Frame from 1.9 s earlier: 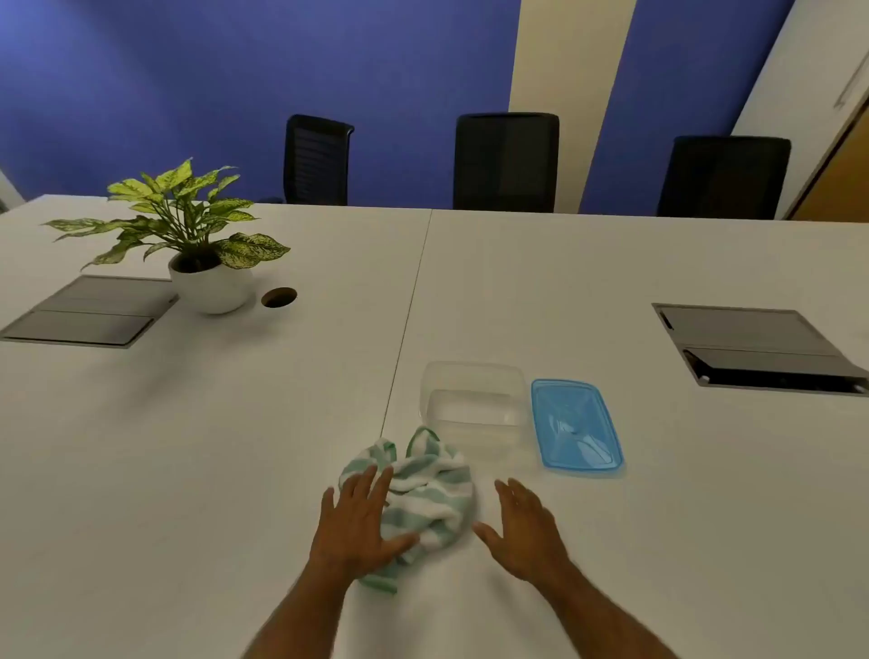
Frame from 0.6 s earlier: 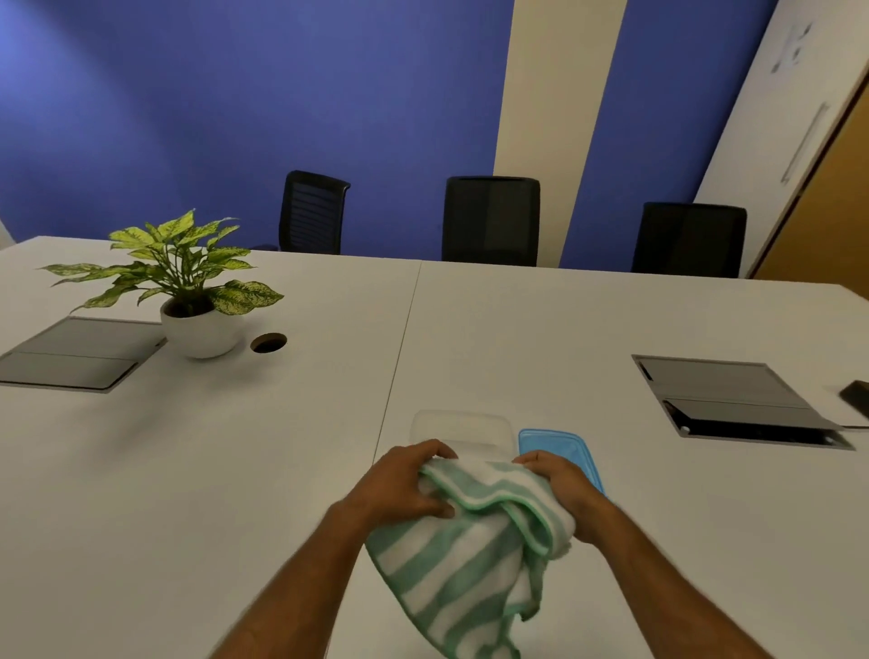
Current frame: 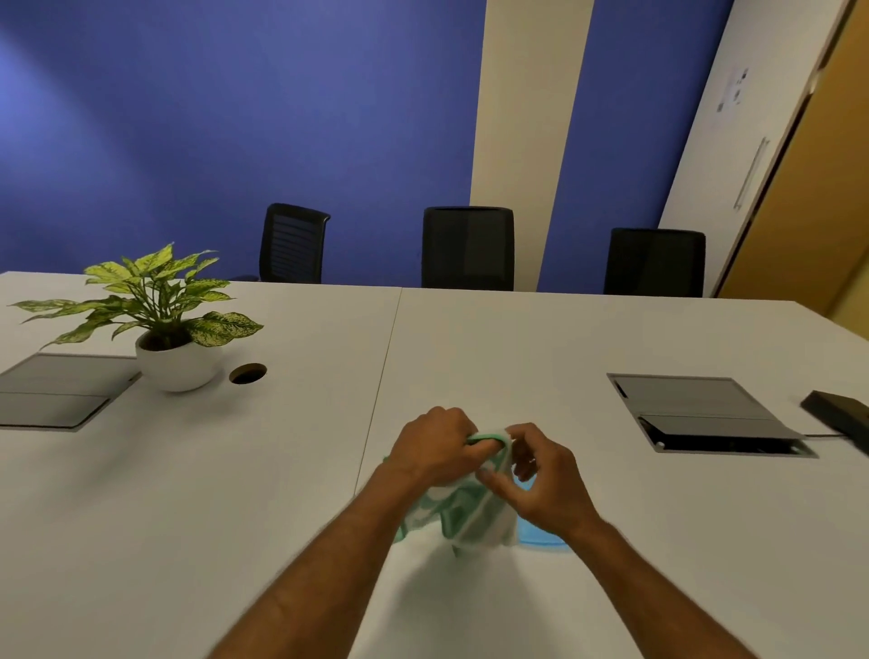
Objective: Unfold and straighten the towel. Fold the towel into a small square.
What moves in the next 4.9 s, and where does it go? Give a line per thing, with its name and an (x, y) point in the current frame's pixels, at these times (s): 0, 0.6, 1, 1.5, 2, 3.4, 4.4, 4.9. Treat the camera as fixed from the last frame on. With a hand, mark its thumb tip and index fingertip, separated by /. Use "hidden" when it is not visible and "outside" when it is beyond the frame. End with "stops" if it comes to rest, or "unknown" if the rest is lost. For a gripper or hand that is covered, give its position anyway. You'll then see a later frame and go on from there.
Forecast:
green and white striped towel: (464, 507) (455, 492) (468, 476) (483, 432) (565, 476) (481, 418) (475, 417) (476, 431)
left hand: (492, 441)/(455, 458) (443, 386)/(409, 405) (380, 399)/(355, 399) (350, 386)/(313, 410) (466, 316)/(456, 316) (368, 264)/(370, 275) (428, 259)/(430, 281) (474, 276)/(473, 287)
right hand: (488, 468)/(500, 449) (585, 488)/(589, 484) (624, 429)/(607, 419) (632, 322)/(639, 314) (490, 318)/(502, 286) (598, 299)/(604, 301) (525, 268)/(531, 268) (485, 280)/(489, 276)

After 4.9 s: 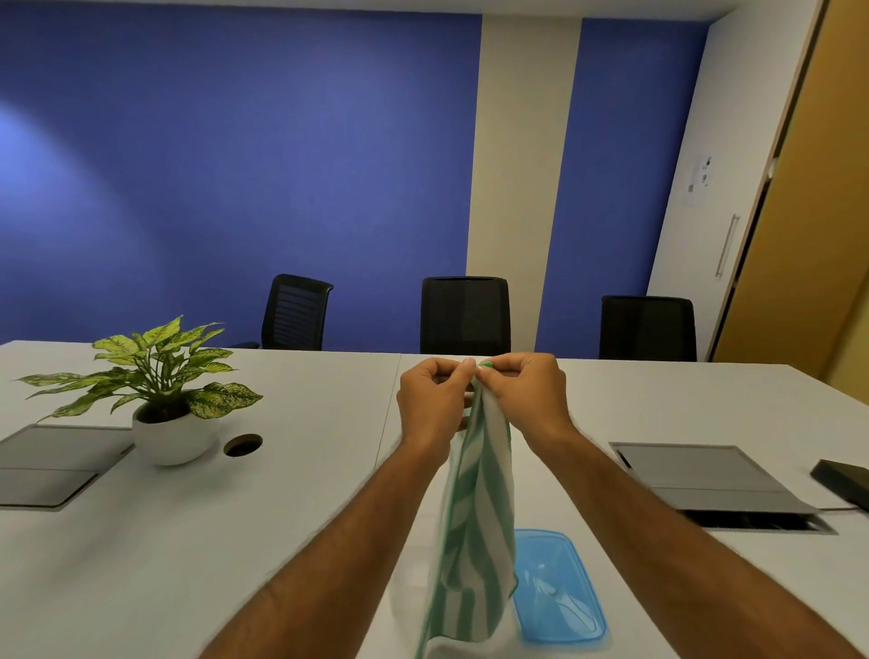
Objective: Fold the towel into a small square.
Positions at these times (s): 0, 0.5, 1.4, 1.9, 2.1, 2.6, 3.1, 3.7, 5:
green and white striped towel: (475, 516) (476, 518) (503, 513) (474, 504) (466, 503) (504, 531) (488, 536) (429, 542) (419, 506)
left hand: (469, 358)/(468, 367) (434, 340)/(469, 367) (453, 422)/(445, 397) (444, 363)/(433, 356) (441, 360)/(426, 347) (490, 383)/(473, 344) (509, 373)/(506, 371) (498, 368)/(487, 364) (490, 319)/(462, 313)
right hand: (480, 361)/(484, 356) (460, 369)/(467, 362) (508, 362)/(496, 365) (544, 365)/(539, 364) (545, 363)/(538, 363) (513, 368)/(505, 373) (524, 372)/(531, 366) (482, 410)/(499, 402) (458, 487)/(451, 486)

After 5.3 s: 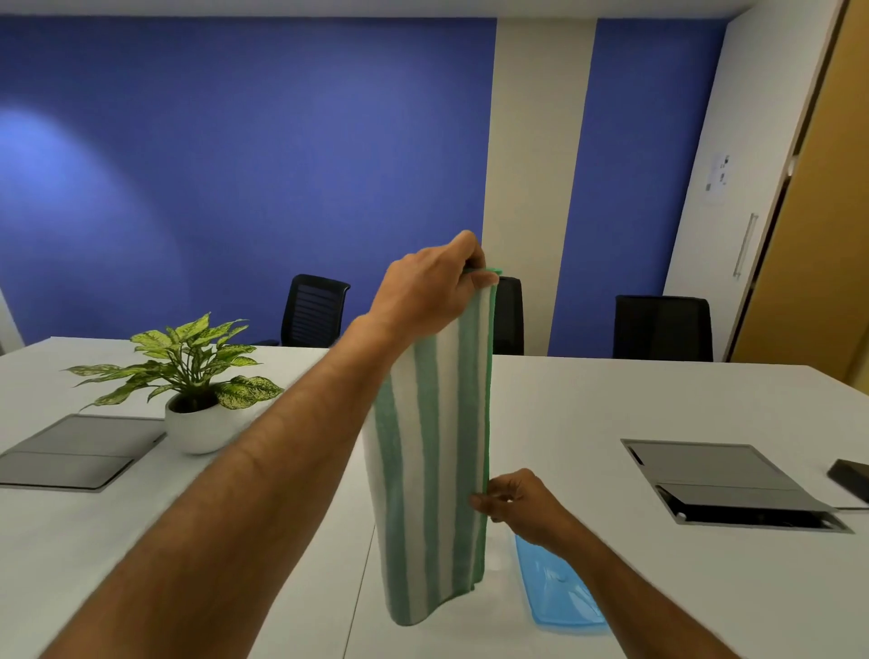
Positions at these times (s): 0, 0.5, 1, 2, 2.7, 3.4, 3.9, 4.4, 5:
green and white striped towel: (432, 455) (426, 415) (409, 435) (442, 496) (463, 516) (471, 492) (473, 515) (476, 528) (474, 537)
left hand: (495, 267)/(466, 264) (458, 203)/(432, 204) (363, 236)/(340, 244) (278, 437)/(283, 434) (311, 489)/(327, 450) (324, 519)/(333, 456) (353, 503)/(356, 442) (450, 479)/(440, 410) (487, 500)/(484, 426)
right hand: (468, 498)/(479, 511) (482, 548)/(481, 541) (525, 552)/(512, 545) (610, 464)/(613, 458) (617, 474)/(606, 465) (648, 502)/(614, 457) (620, 489)/(591, 441) (540, 475)/(524, 421) (486, 496)/(475, 427)

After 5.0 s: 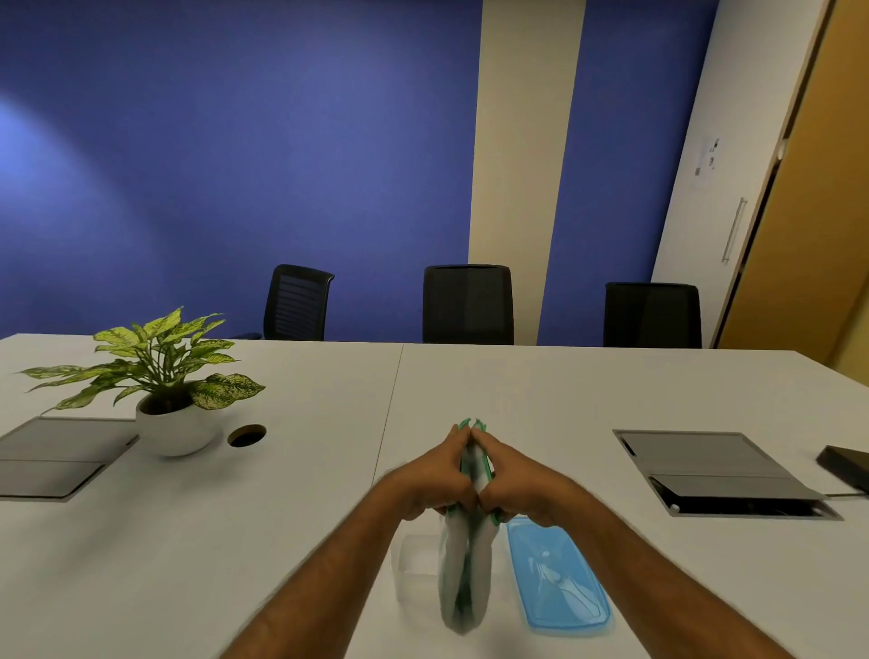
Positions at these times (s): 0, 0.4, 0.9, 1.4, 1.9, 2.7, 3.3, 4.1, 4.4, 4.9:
green and white striped towel: (466, 550) (454, 548) (455, 559) (461, 511) (456, 551) (488, 500) (471, 485) (473, 462) (477, 466) (478, 475)
left hand: (480, 510)/(476, 429) (486, 481)/(470, 408) (488, 425)/(454, 397) (520, 507)/(473, 425) (477, 478)/(454, 419) (401, 503)/(398, 482) (401, 437)/(378, 415) (405, 463)/(405, 419) (407, 495)/(404, 417) (401, 515)/(407, 425)
right hand: (478, 507)/(466, 430) (466, 494)/(459, 431) (466, 470)/(451, 433) (491, 459)/(477, 435) (469, 461)/(486, 425) (523, 430)/(523, 423) (545, 454)/(550, 435) (547, 436)/(535, 417) (550, 455)/(538, 424) (556, 508)/(543, 426)

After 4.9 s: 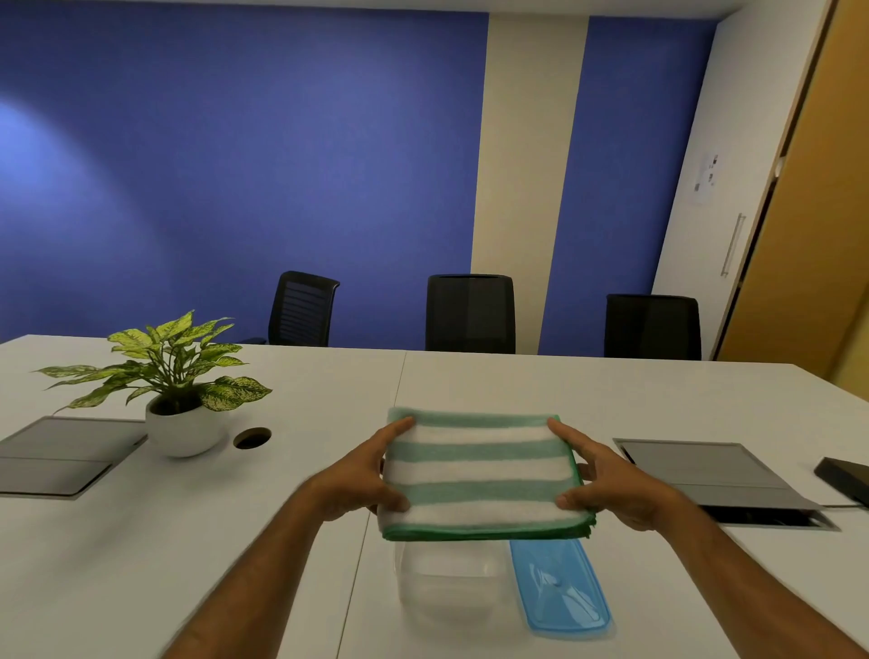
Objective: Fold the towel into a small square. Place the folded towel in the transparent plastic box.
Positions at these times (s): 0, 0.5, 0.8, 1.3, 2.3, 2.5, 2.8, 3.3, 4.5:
green and white striped towel: (483, 474) (483, 490) (483, 499) (486, 497) (474, 517) (475, 510) (473, 502) (470, 474) (456, 531)
left hand: (409, 511)/(415, 425) (428, 516)/(427, 431) (465, 522)/(459, 435) (502, 525)/(484, 417) (502, 509)/(479, 466) (502, 515)/(477, 467) (467, 525)/(466, 461) (422, 460)/(402, 448) (423, 533)/(426, 498)
right hand: (558, 507)/(546, 429) (540, 509)/(531, 425) (513, 510)/(504, 425) (454, 485)/(484, 425) (488, 453)/(517, 411) (487, 449)/(490, 443) (490, 447)/(498, 456) (496, 454)/(512, 436) (482, 536)/(474, 498)

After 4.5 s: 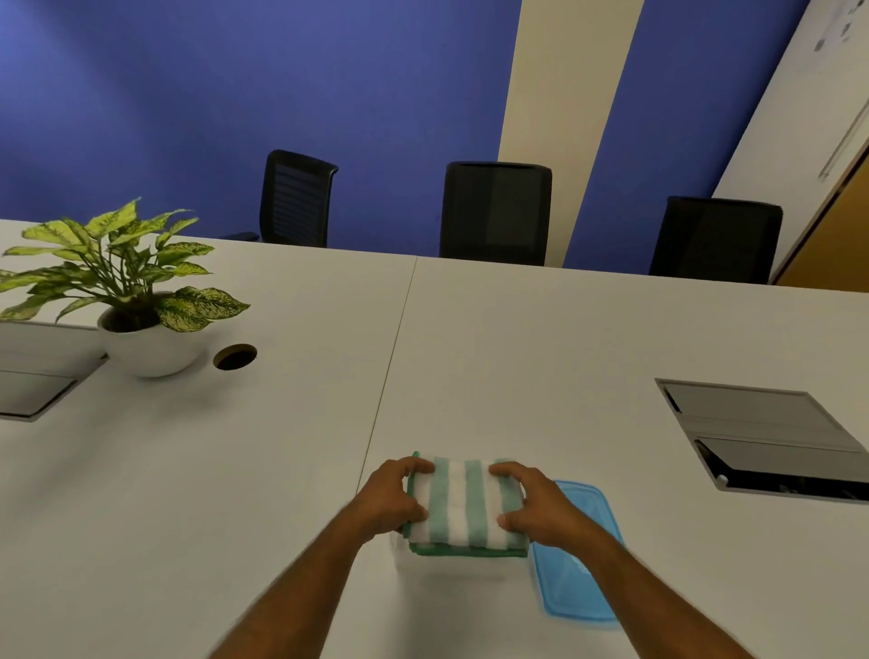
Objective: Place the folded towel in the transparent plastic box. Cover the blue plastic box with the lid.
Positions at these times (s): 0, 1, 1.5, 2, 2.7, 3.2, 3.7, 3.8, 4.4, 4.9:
green and white striped towel: (467, 505) (459, 526) (451, 533) (451, 533) (451, 533) (451, 533) (451, 533) (451, 533) hidden hidden
blue plastic lid: (578, 557) (578, 557) (578, 557) (579, 552) (604, 534) (572, 467) (485, 481) (481, 491) (464, 514) (460, 519)
left hand: (425, 518)/(431, 469) (425, 506)/(422, 485) (516, 467)/(501, 441) (583, 497)/(541, 495) (593, 490)/(553, 498) (484, 414)/(498, 445) (430, 480)/(427, 458) (426, 487)/(424, 464) (423, 496)/(404, 479) (419, 502)/(397, 484)
right hand: (501, 523)/(492, 470) (496, 541)/(481, 499) (546, 462)/(541, 447) (635, 559)/(644, 551) (650, 562)/(659, 541) (633, 518)/(615, 496) (547, 538)/(550, 461) (531, 493)/(553, 463) (513, 503)/(527, 487) (505, 502)/(519, 489)

